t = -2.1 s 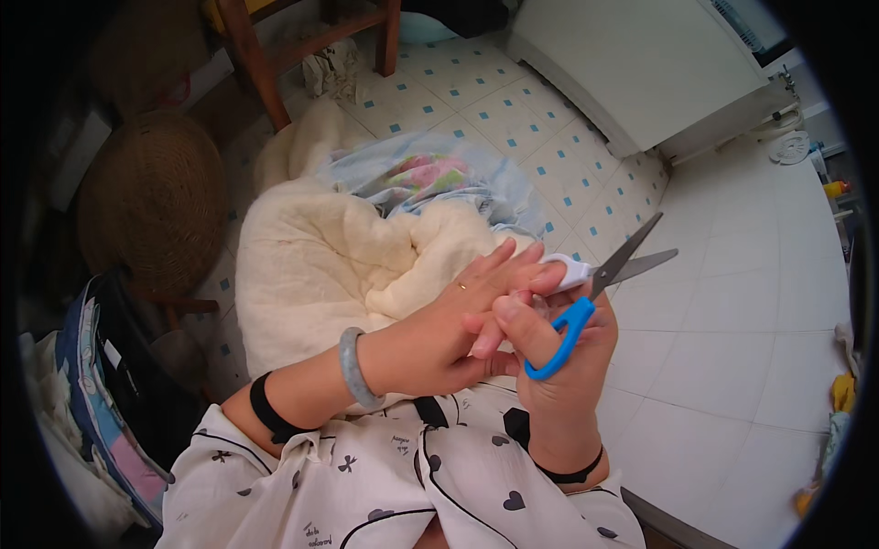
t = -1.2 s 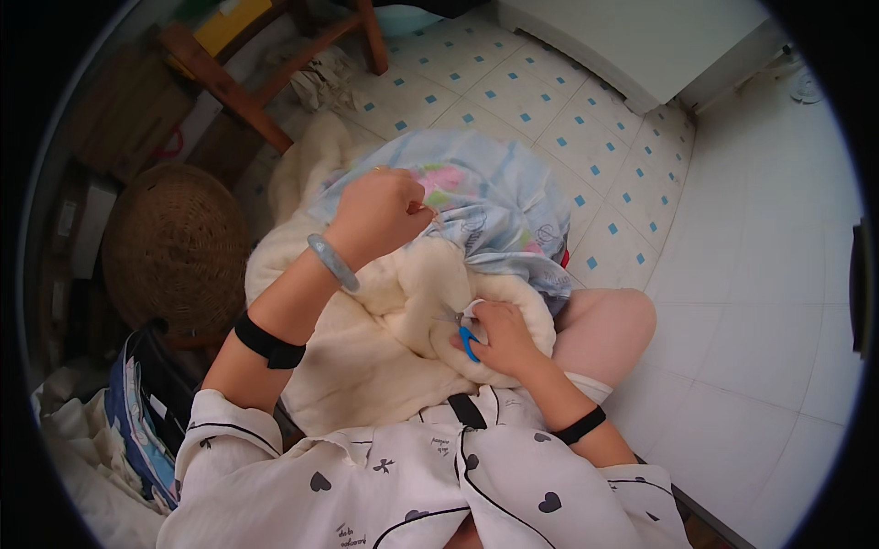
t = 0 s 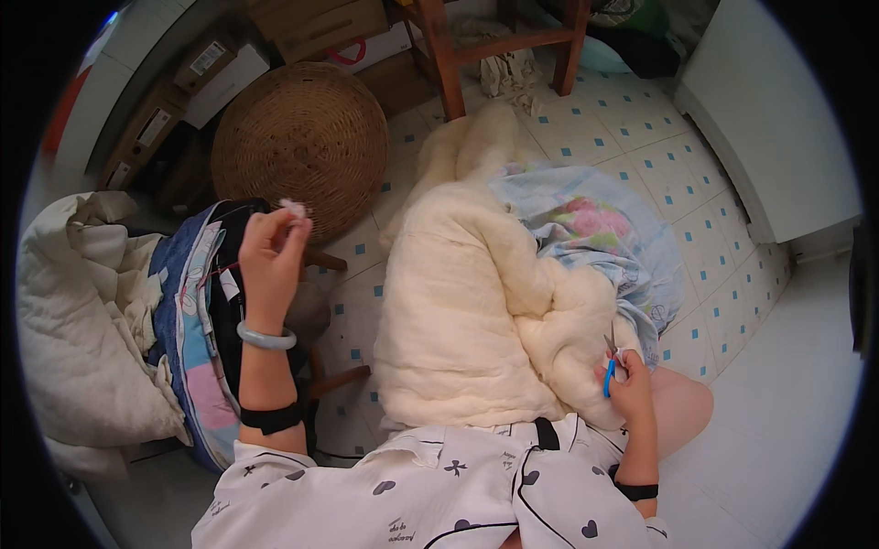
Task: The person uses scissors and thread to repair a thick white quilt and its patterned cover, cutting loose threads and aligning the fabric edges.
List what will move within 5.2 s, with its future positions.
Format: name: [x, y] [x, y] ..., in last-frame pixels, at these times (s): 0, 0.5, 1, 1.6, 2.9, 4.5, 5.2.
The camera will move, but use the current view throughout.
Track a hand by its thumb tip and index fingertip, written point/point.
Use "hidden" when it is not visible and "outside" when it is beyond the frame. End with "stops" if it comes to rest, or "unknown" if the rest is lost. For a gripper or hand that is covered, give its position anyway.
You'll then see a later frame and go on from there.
red thread with cotton tuft: [293, 211] [454, 242] [454, 233] [476, 242] [410, 240] [409, 259] [345, 219]
left hand: [285, 241]/[281, 232] [450, 240]/[450, 234] [455, 230]/[452, 233] [471, 243]/[471, 241] [417, 234]/[417, 235] [404, 233]/[401, 233] [313, 220]/[330, 212]
right hand: [586, 394]/[603, 385] [594, 382]/[615, 369] [594, 379]/[614, 367] [595, 378]/[615, 369] [600, 377]/[617, 368] [600, 374]/[615, 366] [609, 362]/[628, 355]

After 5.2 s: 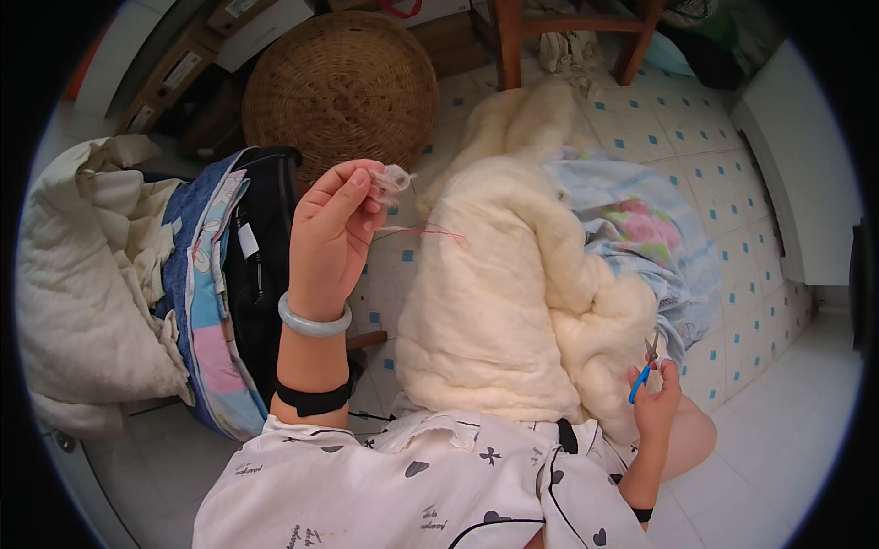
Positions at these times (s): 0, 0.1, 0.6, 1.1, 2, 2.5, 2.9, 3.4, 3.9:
blue and white scissors: [648, 366] [661, 364] [598, 366] [693, 494] outside outside [598, 515] [616, 515] [707, 452]
thick white quilt: [511, 288] [511, 288] [511, 288] [511, 288] [511, 288] [511, 288] [511, 288] [518, 298] [526, 271]
red thread with cotton tuft: [391, 183] [425, 215] [558, 371] [635, 469] outside hidden hidden hidden hidden
left hand: [354, 179]/[376, 172] [383, 228]/[411, 219] [568, 385]/[595, 341] [583, 402]/[619, 369] [572, 343]/[582, 328] [545, 328]/[557, 320] [397, 298]/[400, 299] [390, 314]/[424, 321] [456, 206]/[440, 162]
right hand: [631, 369]/[651, 365] [631, 364]/[653, 356] [563, 373]/[584, 349] [658, 505]/[672, 501] outside outside [580, 513]/[584, 516] [605, 520]/[612, 523] [693, 442]/[693, 443]

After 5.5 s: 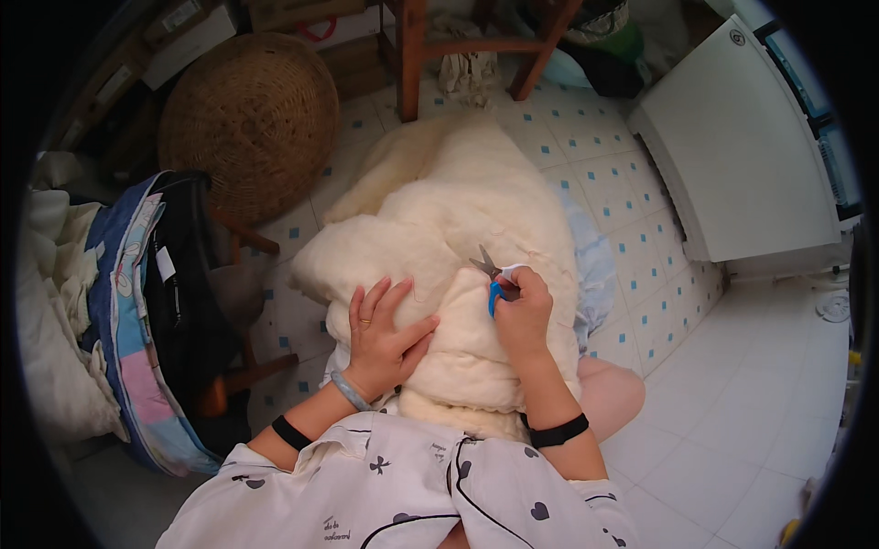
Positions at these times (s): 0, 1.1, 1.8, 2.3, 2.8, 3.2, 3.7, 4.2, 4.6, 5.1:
blue and white scissors: [496, 279] [588, 266] [582, 262] [613, 277] [635, 262] [643, 268] [620, 290] [611, 290] [569, 235] [553, 235]
thick white quilt: [446, 254] hidden [466, 271] [464, 270] [461, 268] [463, 269] [462, 268] [460, 266] stops
short red thread: [522, 247] [555, 263] [566, 264] [593, 279] [584, 258] [601, 278] [590, 297] [584, 296] [549, 245] [537, 245]
right hand: [496, 285]/[502, 280] [571, 273]/[583, 271] [583, 272]/[591, 265] [609, 288]/[614, 278] [607, 253]/[617, 255] [616, 266]/[624, 266] [595, 293]/[607, 291] [591, 298]/[601, 294] [560, 240]/[569, 237] [544, 243]/[553, 243]

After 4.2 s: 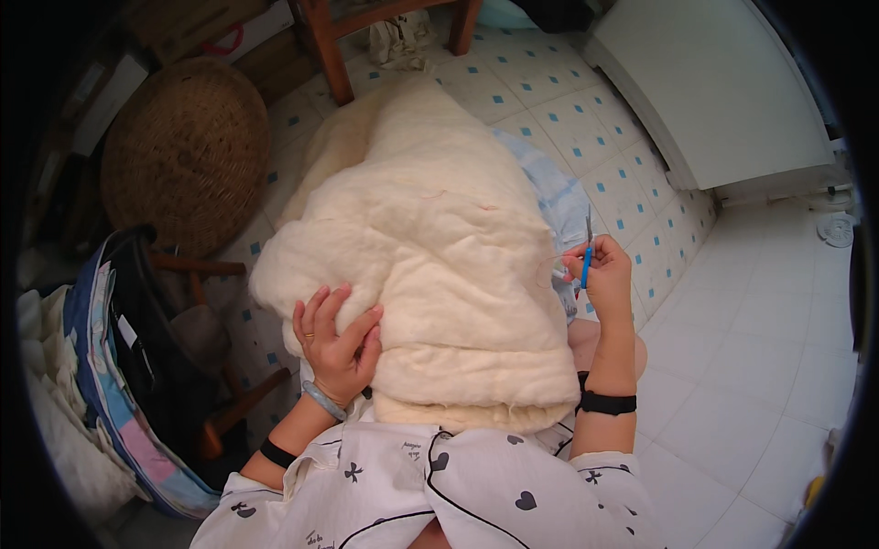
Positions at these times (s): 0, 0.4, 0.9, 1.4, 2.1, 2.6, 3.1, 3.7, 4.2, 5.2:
blue and white scissors: [589, 247] [525, 196] [509, 199] [519, 191] [596, 184] [606, 185] [544, 189] [531, 183] [539, 226] [652, 455]
thick white quilt: [420, 249] [419, 249] [415, 252] [414, 253] [415, 254] [414, 253] [412, 252] [410, 252] [410, 254] [422, 273]
short red thread: [560, 258] [505, 210] [491, 212] [500, 209] [546, 211] [547, 202] [510, 208] [498, 207] [520, 248] [658, 420]
right hand: [568, 260]/[579, 254] [516, 204]/[526, 199] [500, 210]/[510, 209] [508, 206]/[514, 199] [563, 210]/[577, 199] [561, 200]/[579, 193] [515, 209]/[528, 202] [501, 202]/[518, 196] [526, 255]/[535, 239] [658, 463]/[663, 461]

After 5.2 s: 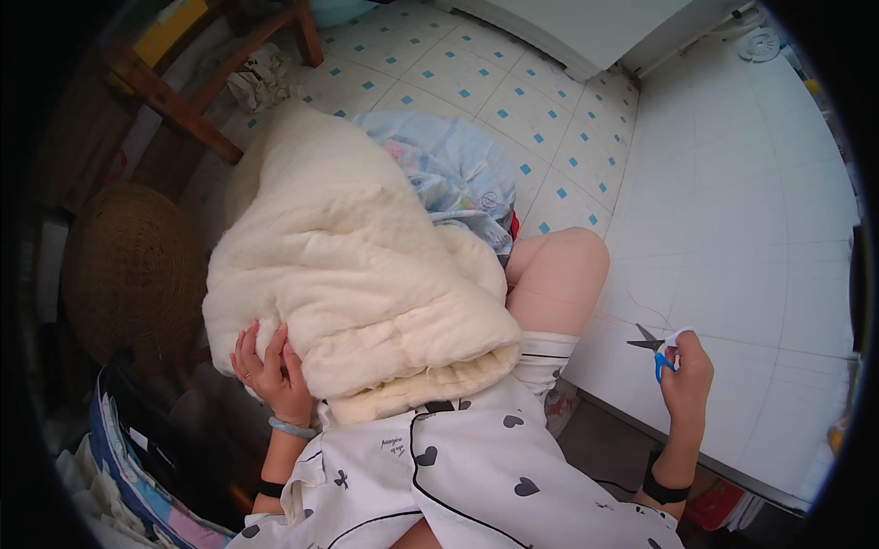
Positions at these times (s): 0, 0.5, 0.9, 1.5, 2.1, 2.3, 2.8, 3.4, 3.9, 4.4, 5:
blue and white scissors: [659, 350] [609, 463] [616, 461] [621, 453] [568, 328] [479, 320] [512, 217] [601, 263] [552, 263] [685, 269] hidden
thick white quilt: [350, 274] [349, 274] [348, 278] [336, 282] [334, 278] [335, 272] [328, 257] [114, 220] [366, 205] [415, 188] [139, 144]
short red thread: [648, 310] [598, 461] [591, 463] hidden hidden hidden hidden hidden hidden hidden hidden
left hand: [286, 349]/[284, 329] [277, 338]/[275, 318] [277, 341]/[274, 320] [271, 347]/[268, 326] [239, 390]/[277, 388] [230, 366]/[275, 349] [119, 327]/[140, 292] [318, 510]/[47, 266] [496, 392]/[505, 349] [216, 248]/[235, 239] unknown
right hand: [671, 356]/[674, 352] [601, 465]/[610, 456] [608, 461]/[614, 459] [602, 462]/[611, 462] [516, 347]/[541, 298] [482, 314]/[488, 285] [475, 256]/[484, 235] [594, 328]/[607, 257] [523, 280]/[546, 246] [620, 223]/[629, 173] unknown

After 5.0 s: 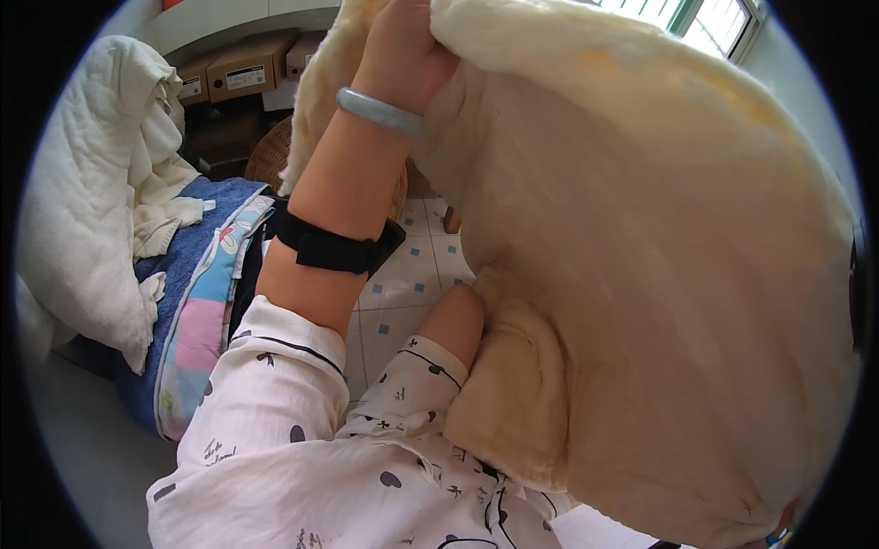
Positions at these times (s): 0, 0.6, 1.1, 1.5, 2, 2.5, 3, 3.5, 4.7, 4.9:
blue and white scissors: hidden [754, 525] [667, 508] [584, 464] [719, 548] outside outside outside [615, 548] [608, 547]
thick white quilt: [618, 261] [620, 334] [543, 374] [522, 351] [551, 324] [539, 376] [540, 383] [522, 390] [520, 381] [518, 378]
left hand: outside [617, 167]/[598, 171] [494, 355]/[525, 285] [446, 282]/[447, 254] [490, 183]/[462, 154] [472, 293]/[456, 256] [528, 341]/[518, 330] [563, 371]/[565, 363] [584, 378]/[585, 369] [578, 383]/[578, 377]
right hand: [785, 480]/[800, 455] [737, 492]/[737, 478] [635, 506]/[654, 515] [589, 471]/[609, 455] [697, 545]/[707, 543] [669, 546]/[678, 543] [631, 545]/[652, 544] outside outside/[604, 542] outside/[602, 543]

